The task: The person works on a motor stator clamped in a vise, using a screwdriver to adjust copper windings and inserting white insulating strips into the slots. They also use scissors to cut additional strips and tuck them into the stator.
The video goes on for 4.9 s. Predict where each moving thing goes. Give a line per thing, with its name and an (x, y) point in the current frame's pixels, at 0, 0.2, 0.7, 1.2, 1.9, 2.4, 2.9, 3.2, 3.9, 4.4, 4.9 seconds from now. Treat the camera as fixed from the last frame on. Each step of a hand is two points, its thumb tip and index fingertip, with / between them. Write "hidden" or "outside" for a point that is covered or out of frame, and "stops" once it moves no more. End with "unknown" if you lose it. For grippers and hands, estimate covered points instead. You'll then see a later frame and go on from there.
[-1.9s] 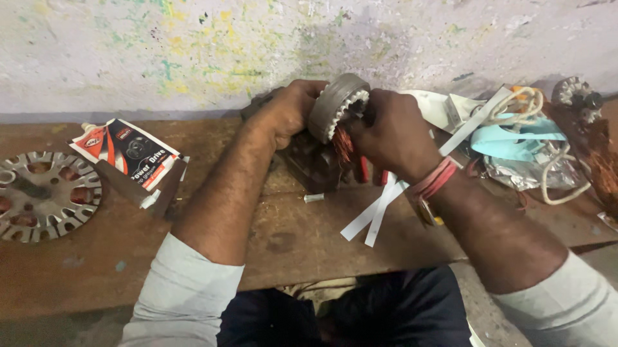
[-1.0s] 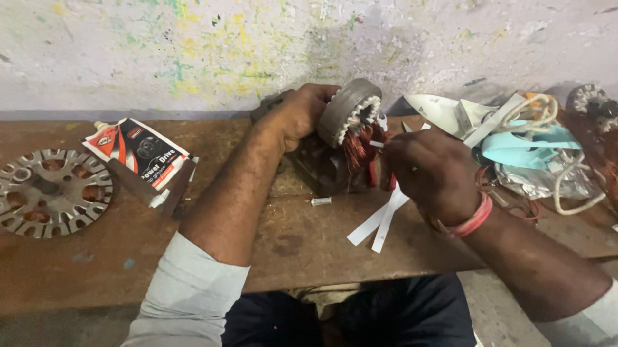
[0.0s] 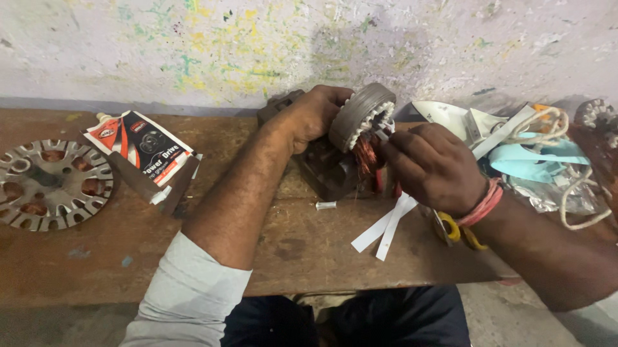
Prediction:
left hand: (353, 121)/(368, 106) (352, 121)/(367, 106) (351, 119)/(366, 104) (350, 120)/(365, 105) (350, 118)/(364, 104) (349, 119)/(364, 104) (350, 118)/(364, 104) (350, 120)/(364, 108) (343, 122)/(359, 107) (348, 118)/(355, 102) (349, 117)/(350, 97)
right hand: (399, 164)/(381, 141) (399, 166)/(380, 141) (401, 154)/(387, 144) (402, 154)/(383, 138) (402, 156)/(387, 148) (390, 154)/(382, 147) (396, 159)/(379, 140) (405, 146)/(408, 134) (386, 139)/(384, 130) (388, 139)/(391, 111) (380, 134)/(387, 114)

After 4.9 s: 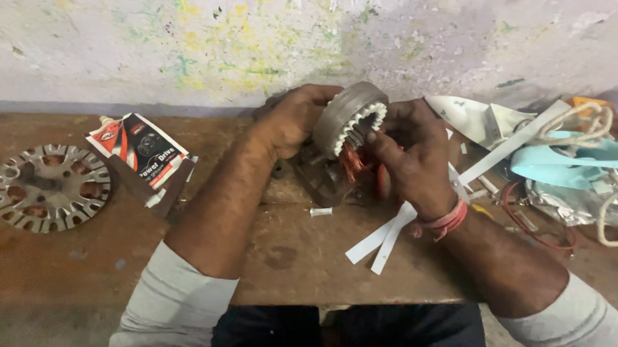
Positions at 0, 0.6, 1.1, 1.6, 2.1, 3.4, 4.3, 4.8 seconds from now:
green-handled screwdriver: (426, 204) (426, 204) (426, 204) (426, 204) (426, 204) (477, 165) (503, 185) (435, 200)
left hand: (343, 118)/(350, 95) (346, 108)/(356, 99) (345, 110)/(355, 99) (347, 109)/(352, 96) (341, 109)/(349, 96) (344, 104)/(352, 94) (342, 121)/(358, 107) (343, 123)/(360, 107)
right hand: (374, 137)/(382, 116) (379, 140)/(381, 127) (372, 138)/(378, 127) (380, 176)/(371, 147) (429, 119)/(433, 116) (483, 168)/(475, 151) (466, 163)/(471, 154) (404, 175)/(408, 171)

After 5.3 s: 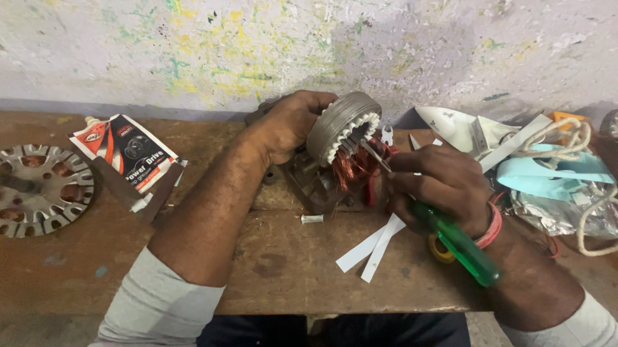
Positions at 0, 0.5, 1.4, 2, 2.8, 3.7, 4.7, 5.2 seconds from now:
green-handled screwdriver: (423, 210) (418, 212) (413, 210) (414, 205) (406, 156) (407, 180) stops
left hand: (336, 131)/(351, 111) (336, 126)/(349, 109) (332, 118)/(346, 104) (309, 91)/(333, 96) (339, 134)/(358, 113) (329, 128)/(346, 114) (337, 130)/(347, 113) (339, 134)/(356, 116)
right hand: (389, 184)/(394, 178) (393, 203)/(391, 178) (385, 189)/(390, 180) (393, 201)/(406, 189) (400, 167)/(397, 151) (348, 215)/(357, 174) (371, 182)/(366, 168) (371, 180)/(367, 163)

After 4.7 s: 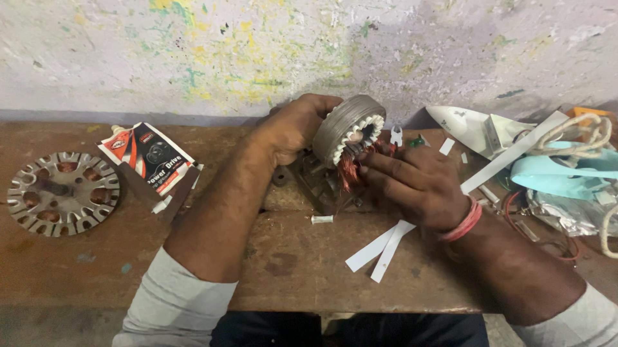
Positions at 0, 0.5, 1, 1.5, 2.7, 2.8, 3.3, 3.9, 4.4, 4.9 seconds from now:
yellow-handled scissors: (453, 195) (453, 195) (453, 195) (453, 195) (453, 195) (453, 195) (453, 195) (453, 195) (461, 204) (472, 207)
shorter white insulating strip: (410, 207) (410, 207) (410, 207) (410, 207) (410, 207) (410, 207) (410, 207) (410, 207) (415, 216) (424, 217)
left hand: (342, 133)/(352, 115) (343, 137)/(360, 118) (337, 129)/(348, 112) (337, 129)/(351, 115) (332, 123)/(348, 119) (327, 115)/(346, 113) (290, 125)/(289, 121) (392, 292)/(379, 270) (394, 294)/(374, 243) (389, 278)/(366, 244)
right hand: (374, 184)/(368, 169) (374, 182)/(368, 165) (371, 187)/(367, 168) (379, 183)/(367, 167) (360, 191)/(363, 168) (381, 188)/(388, 157) (427, 160)/(429, 152) (436, 156)/(440, 148) (464, 226)/(480, 209) (490, 236)/(490, 207)

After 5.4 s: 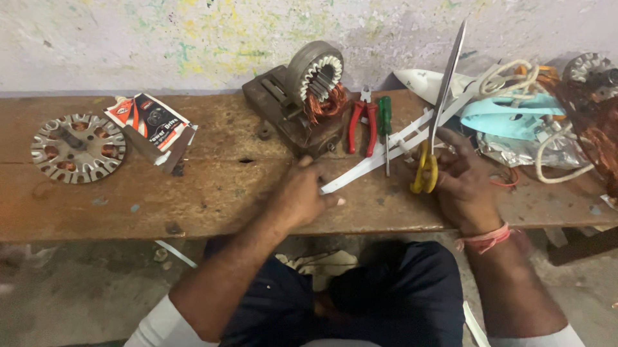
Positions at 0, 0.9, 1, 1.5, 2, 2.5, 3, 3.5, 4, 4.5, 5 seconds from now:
yellow-handled scissors: (433, 130) (430, 133) (427, 133) (419, 172) (405, 164) (402, 166) (401, 166) (400, 168) (411, 158) (399, 146) (397, 138)
shorter white insulating strip: (380, 152) (385, 154) (387, 145) (379, 96) (407, 86) (405, 88) (405, 89) (405, 91) (369, 139) (354, 139) (348, 145)
small white insulating snippet: hidden hidden hidden hidden hidden hidden hidden hidden (339, 122) (342, 165) (323, 168)
left hand: (339, 202)/(329, 179) (346, 193)/(332, 188) (355, 168)/(345, 167) (365, 50)/(362, 42) (362, 101)/(364, 95) (353, 101)/(362, 93) (351, 101)/(361, 96) (349, 103)/(359, 99) (341, 128)/(349, 114) (340, 165)/(339, 157) (321, 170)/(317, 162)
right hand: (430, 171)/(436, 130) (428, 176)/(433, 132) (431, 185)/(433, 136) (464, 186)/(417, 179) (432, 216)/(407, 172) (428, 221)/(403, 173) (427, 221)/(402, 175) (426, 222)/(405, 177) (413, 182)/(414, 157) (414, 170)/(409, 155) (354, 193)/(355, 173)

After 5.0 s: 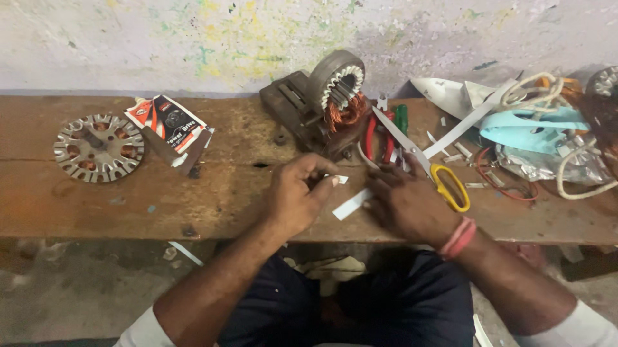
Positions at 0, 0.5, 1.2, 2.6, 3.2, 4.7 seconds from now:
shorter white insulating strip: (365, 157) (391, 137) (367, 153) stops
small white insulating snippet: (338, 179) (357, 174) (360, 161) (357, 164) (359, 161) (343, 98)
left hand: (335, 181)/(332, 173) (351, 176)/(349, 168) (360, 162)/(358, 156) (343, 168)/(348, 159) (341, 178)/(343, 175) (330, 88)/(341, 80)
right hand: (368, 205)/(369, 184) (409, 162)/(423, 162) (370, 173)/(366, 155) (364, 163)/(362, 155) (371, 157)/(365, 159) (350, 106)/(356, 103)

